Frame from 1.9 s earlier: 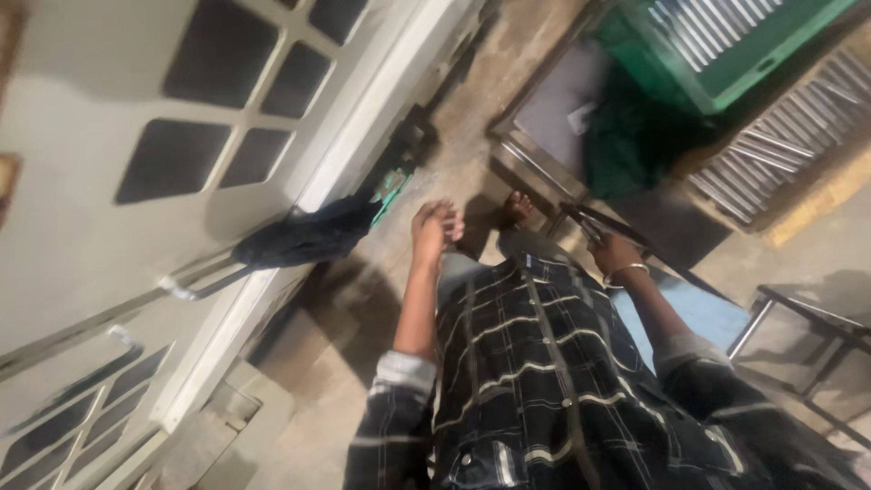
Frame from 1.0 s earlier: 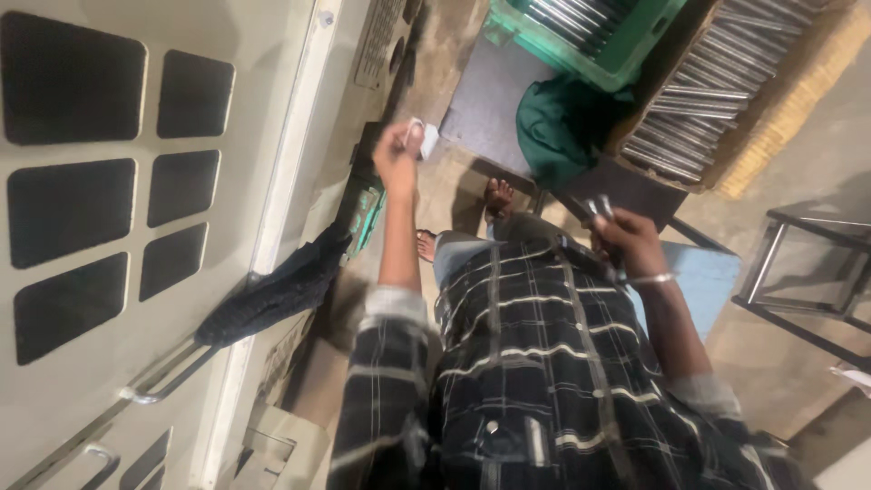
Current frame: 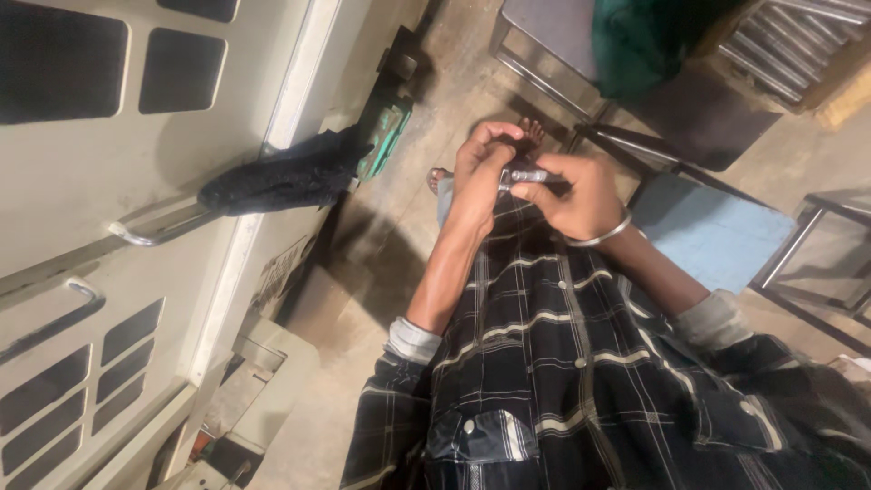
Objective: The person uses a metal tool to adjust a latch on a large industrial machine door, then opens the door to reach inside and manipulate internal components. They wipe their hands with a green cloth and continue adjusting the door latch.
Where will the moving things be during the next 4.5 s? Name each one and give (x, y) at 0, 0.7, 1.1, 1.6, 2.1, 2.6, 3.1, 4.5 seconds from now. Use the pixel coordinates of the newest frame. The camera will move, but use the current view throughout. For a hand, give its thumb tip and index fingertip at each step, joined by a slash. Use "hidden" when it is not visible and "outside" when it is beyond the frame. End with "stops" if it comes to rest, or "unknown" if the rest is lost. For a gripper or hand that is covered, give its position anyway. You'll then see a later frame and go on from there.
small U-shaped metal gauge: (504, 178) (480, 167) (467, 160) (499, 171) (525, 160) (511, 160) (518, 162) (487, 155)
bunch of shiny steel rods: (533, 177) (519, 190) (535, 157) (527, 162) (556, 164) (551, 153) (546, 156) (531, 161)
left hand: (511, 151)/(519, 133) (534, 143)/(533, 131) (470, 115)/(474, 110) (527, 120)/(531, 114) (547, 110)/(541, 98) (534, 99)/(538, 104) (544, 124)/(546, 112) (494, 102)/(497, 102)
right hand: (516, 190)/(522, 178) (490, 208)/(511, 185) (513, 190)/(533, 170) (516, 170)/(528, 158) (537, 168)/(556, 160) (535, 171)/(547, 152) (528, 162)/(536, 145) (519, 174)/(523, 159)

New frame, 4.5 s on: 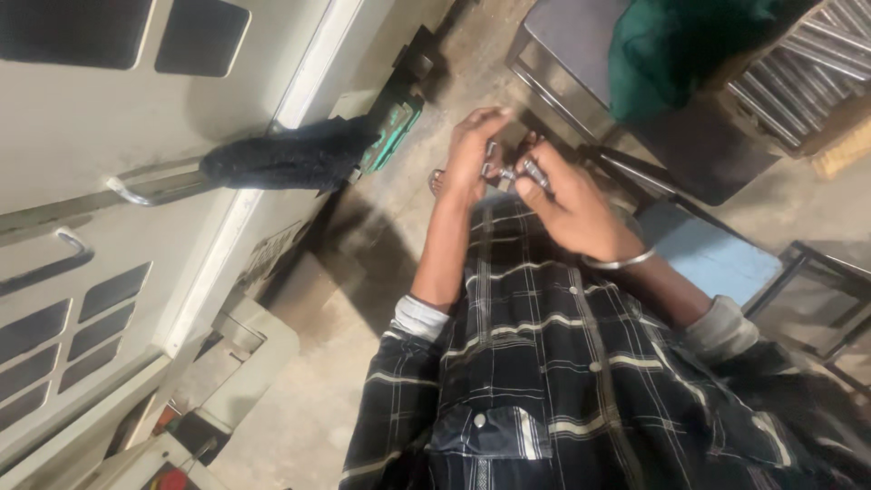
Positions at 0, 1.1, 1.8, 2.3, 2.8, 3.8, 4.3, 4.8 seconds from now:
small U-shaped metal gauge: (489, 163) (491, 155) (501, 100) hidden hidden outside (579, 2) (579, 2)
bunch of shiny steel rods: (531, 174) (609, 108) (605, 100) hidden hidden hidden hidden hidden
left hand: (502, 112)/(505, 113) (497, 119)/(498, 134) (503, 78)/(506, 88) (567, 9)/(571, 8) (570, 8)/(573, 5) (575, 2)/outside (522, 27)/(524, 28) (498, 61)/(502, 64)
right hand: (518, 185)/(523, 170) (584, 112)/(589, 71) (577, 77)/(581, 55) outside outside outside outside outside

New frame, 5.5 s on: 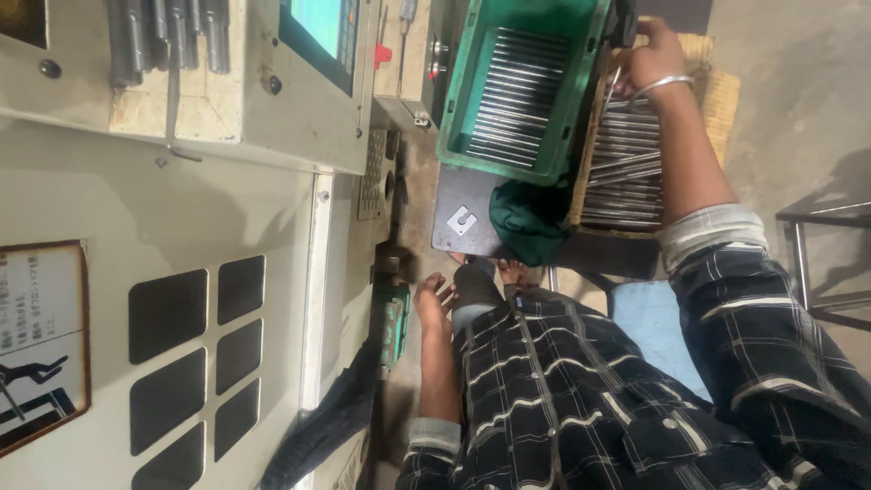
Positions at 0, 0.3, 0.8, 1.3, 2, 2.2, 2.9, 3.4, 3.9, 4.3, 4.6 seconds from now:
green cloth: (528, 222) (528, 222) (528, 222) (518, 206) (528, 313) (522, 316) (484, 277) (491, 302) (555, 316) (483, 333) (396, 391)
left hand: (435, 275)/(438, 270) (432, 274)/(436, 270) (433, 269)/(440, 266) (464, 258)/(471, 255) (510, 281)/(525, 277) (533, 289)/(530, 292) (510, 299)/(475, 284) (457, 281)/(472, 279) (508, 296)/(516, 275) (445, 325)/(474, 313) (348, 407)/(365, 372)
right hand: (614, 52)/(624, 20) (622, 32)/outside (646, 88)/(651, 72) (522, 233)/(531, 210) (524, 310)/(530, 247) (521, 307)/(532, 237) (540, 264)/(491, 287) (549, 273)/(498, 301) (564, 335)/(506, 261) (527, 387)/(462, 306) (563, 393)/(477, 337)

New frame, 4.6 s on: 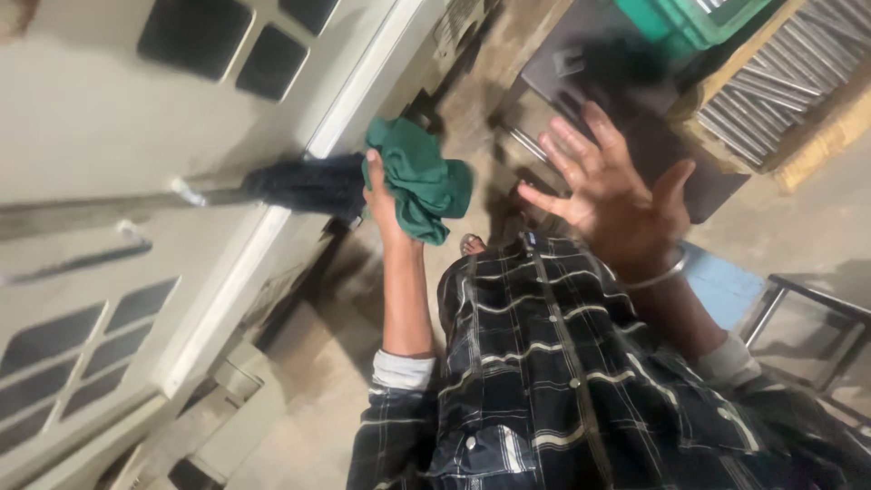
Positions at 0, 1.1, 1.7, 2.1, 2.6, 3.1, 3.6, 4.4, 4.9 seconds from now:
green cloth: (418, 177) (417, 307) (412, 307) (380, 319) (373, 312) (399, 331) (435, 263) (472, 267) (456, 300)
left hand: (371, 155)/(396, 144) (360, 307)/(391, 266) (369, 284)/(397, 276) (316, 312)/(360, 278) (354, 297)/(389, 294) (349, 292)/(393, 266) (396, 283)/(432, 244) (477, 284)/(445, 233) (354, 279)/(410, 234)
right hand: (692, 164)/(589, 109) (511, 340)/(453, 240) (454, 377)/(391, 276) (435, 362)/(385, 262) (408, 419)/(372, 308) (404, 371)/(377, 300) (429, 244)/(432, 224) (470, 269)/(463, 236) (448, 321)/(456, 291)

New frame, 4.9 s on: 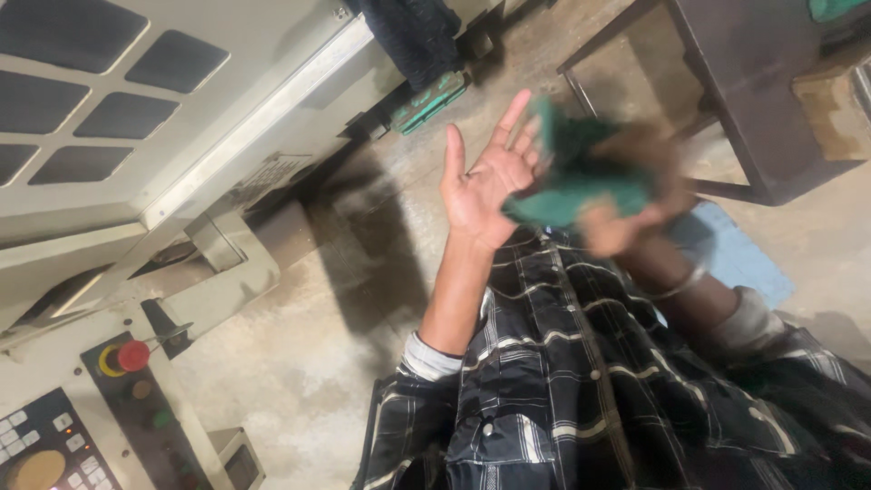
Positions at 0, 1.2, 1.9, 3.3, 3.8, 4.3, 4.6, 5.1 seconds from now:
green cloth: (578, 174) (507, 171) (542, 169) outside stops
left hand: (447, 126)/(529, 94) (471, 147)/(486, 139) (544, 172)/(525, 164) (415, 163)/(400, 152) (354, 77)/(328, 55) outside outside outside
right hand: (579, 186)/(612, 146) (460, 236)/(475, 139) (587, 140)/(533, 128) (736, 33)/outside (416, 45)/outside outside outside outside

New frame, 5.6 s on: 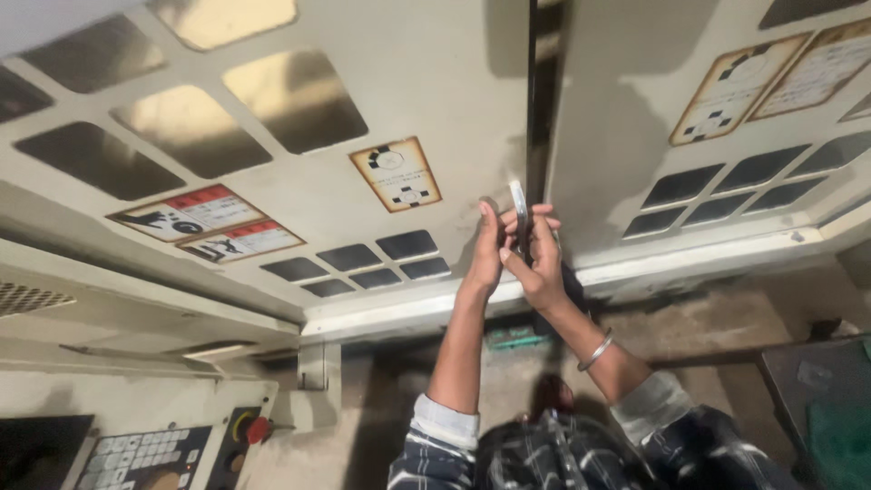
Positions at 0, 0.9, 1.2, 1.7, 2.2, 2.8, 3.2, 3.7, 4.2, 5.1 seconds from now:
left hand: (478, 203)/(548, 210) (485, 209)/(528, 209) (484, 210)/(529, 211) (490, 213)/(534, 210) (487, 216)/(529, 212) (493, 218)/(530, 217) (500, 221)/(533, 224) stops
right hand: (504, 252)/(510, 231) (508, 245)/(508, 213) (508, 244)/(511, 211) (515, 248)/(513, 217) (510, 248)/(509, 216) (513, 252)/(513, 214) (516, 262)/(516, 227) (522, 267)/(514, 233) (520, 265)/(512, 233) (523, 268)/(519, 234)

